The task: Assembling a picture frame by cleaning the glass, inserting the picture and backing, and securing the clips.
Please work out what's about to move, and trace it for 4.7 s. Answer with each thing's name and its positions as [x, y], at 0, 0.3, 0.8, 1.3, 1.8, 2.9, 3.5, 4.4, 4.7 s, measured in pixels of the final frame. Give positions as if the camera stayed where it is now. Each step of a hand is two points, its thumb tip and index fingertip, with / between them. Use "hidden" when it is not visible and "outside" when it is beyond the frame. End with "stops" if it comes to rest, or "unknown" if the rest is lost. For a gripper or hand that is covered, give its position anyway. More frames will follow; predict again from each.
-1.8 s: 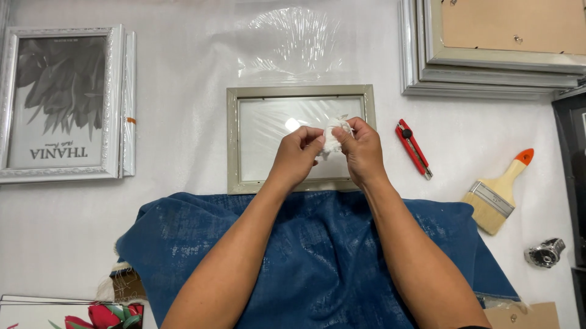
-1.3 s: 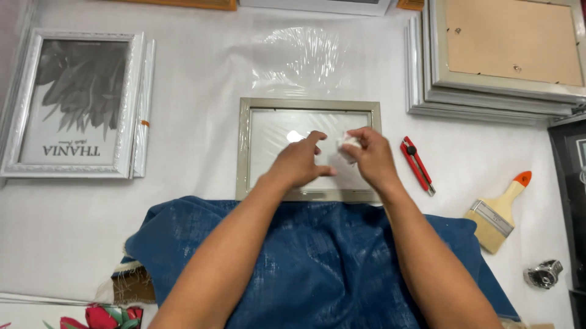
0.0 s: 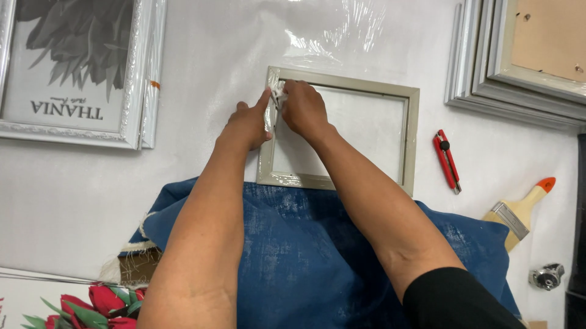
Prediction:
small white cleaning rag: [279, 95] [369, 117] [399, 129] [270, 121] [331, 130] [279, 133] [380, 158] [270, 148] [329, 159]
left hand: [269, 133]/[264, 91] [270, 138]/[265, 93] [270, 137]/[265, 93] [267, 135]/[263, 91] [268, 136]/[263, 93] [277, 144]/[271, 93] [275, 148]/[270, 98] [267, 141]/[267, 98] [276, 149]/[273, 98]
right hand: [291, 103]/[287, 95] [376, 128]/[374, 117] [407, 136]/[404, 126] [280, 128]/[278, 119] [333, 140]/[332, 129] [290, 145]/[290, 135] [391, 164]/[389, 159] [278, 156]/[280, 151] [339, 164]/[339, 159]

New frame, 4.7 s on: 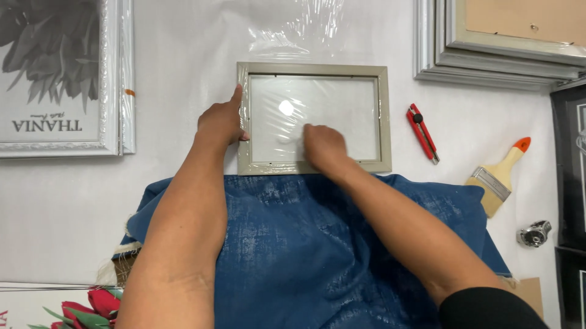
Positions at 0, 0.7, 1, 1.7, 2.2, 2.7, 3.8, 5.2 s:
small white cleaning rag: [302, 142] [359, 87] [361, 104] [345, 77] [342, 144] [329, 89] [309, 150] [279, 86]
right hand: [312, 145]/[312, 140] [367, 93]/[369, 88] [367, 104]/[368, 99] [351, 82]/[355, 78] [346, 146]/[351, 140] [331, 91]/[339, 86] [311, 151]/[316, 143] [283, 89]/[288, 84]

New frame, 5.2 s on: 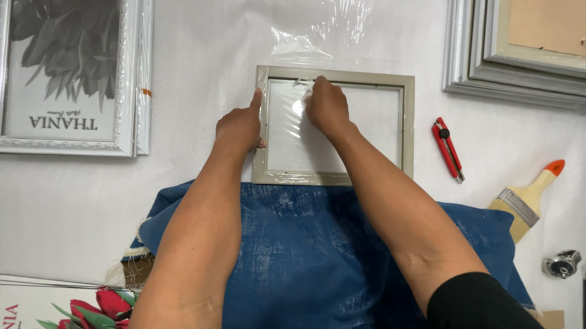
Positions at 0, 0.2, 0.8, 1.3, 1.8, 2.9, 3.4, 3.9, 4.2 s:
small white cleaning rag: [307, 97] [306, 153] [295, 95] [287, 134] [276, 145] [283, 162] [390, 161] [271, 161] [258, 161]
left hand: [265, 144]/[256, 95] [265, 143]/[256, 95] [262, 143]/[254, 94] [259, 139]/[251, 92] [253, 136]/[246, 95] [259, 144]/[253, 95] [262, 148]/[255, 100] [250, 132]/[245, 98] [245, 130]/[245, 97]
right hand: [311, 100]/[316, 96] [305, 155]/[310, 143] [298, 97]/[302, 92] [289, 138]/[293, 127] [276, 146]/[280, 135] [287, 165]/[288, 153] [399, 171]/[396, 160] [274, 171]/[275, 157] [266, 170]/[266, 155]

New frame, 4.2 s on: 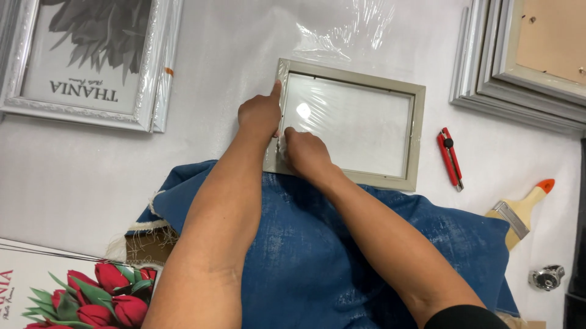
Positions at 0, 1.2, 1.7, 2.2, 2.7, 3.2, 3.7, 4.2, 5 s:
small white cleaning rag: [284, 146] [333, 136] [299, 131] [409, 136] [349, 123] [297, 116] [411, 126] [357, 110] [373, 114]
left hand: [273, 117]/[274, 86] [283, 132]/[278, 88] [281, 131]/[279, 86] [291, 135]/[286, 89] [282, 123]/[277, 87] [278, 130]/[278, 87] [289, 135]/[285, 89] [282, 132]/[278, 87] [289, 137]/[284, 89]
right hand: [292, 155]/[292, 142] [339, 144]/[338, 134] [304, 140]/[306, 128] [418, 144]/[416, 136] [352, 132]/[353, 122] [304, 121]/[305, 115] [421, 133]/[420, 124] [362, 120]/[363, 110] [380, 123]/[382, 115]

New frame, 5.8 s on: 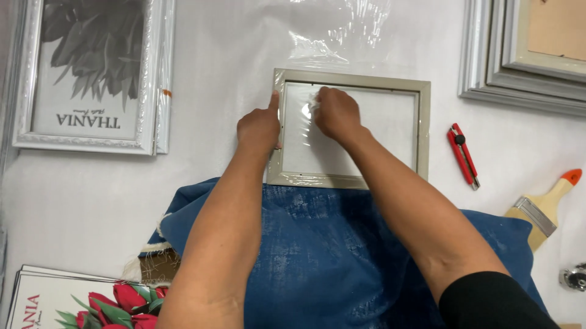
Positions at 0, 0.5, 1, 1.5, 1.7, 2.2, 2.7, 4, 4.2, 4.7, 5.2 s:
small white cleaning rag: [316, 104] [326, 105] [417, 110] [325, 95] [287, 91] [393, 98] [407, 131] [376, 102] [369, 101] [349, 126] [333, 149]
left hand: [279, 139]/[272, 97] [280, 141]/[276, 96] [292, 147]/[284, 100] [282, 138]/[277, 93] [280, 131]/[275, 92] [281, 146]/[276, 97] [286, 146]/[279, 99] [282, 145]/[277, 99] [280, 144]/[274, 98] [284, 142]/[276, 96] [283, 141]/[275, 95]
right hand: [321, 113]/[321, 104] [333, 113]/[333, 104] [426, 117]/[425, 107] [331, 102]/[332, 93] [294, 94]/[294, 87] [399, 108]/[399, 98] [413, 140]/[411, 129] [383, 111]/[382, 102] [375, 108]/[374, 98] [358, 136]/[355, 125] [340, 158]/[337, 147]

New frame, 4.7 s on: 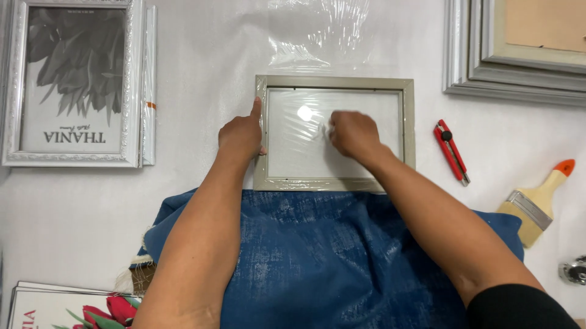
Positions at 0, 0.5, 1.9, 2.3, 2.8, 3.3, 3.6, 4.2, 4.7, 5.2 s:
small white cleaning rag: [330, 130] [315, 153] [288, 141] [275, 108] [386, 130] [299, 136] [276, 150] [380, 162] [381, 163] [423, 142]
left hand: [264, 150]/[254, 105] [264, 148]/[254, 104] [263, 149]/[255, 103] [266, 148]/[258, 103] [262, 154]/[253, 108] [264, 152]/[254, 107] [264, 153]/[255, 107] [258, 149]/[248, 126] [256, 154]/[252, 136] [276, 183]/[264, 143]
right hand: [338, 139]/[336, 128] [322, 162]/[319, 151] [294, 150]/[295, 139] [284, 112]/[284, 108] [390, 137]/[393, 126] [306, 141]/[307, 135] [286, 149]/[285, 143] [389, 166]/[390, 160] [388, 171]/[389, 163] [427, 151]/[429, 138]

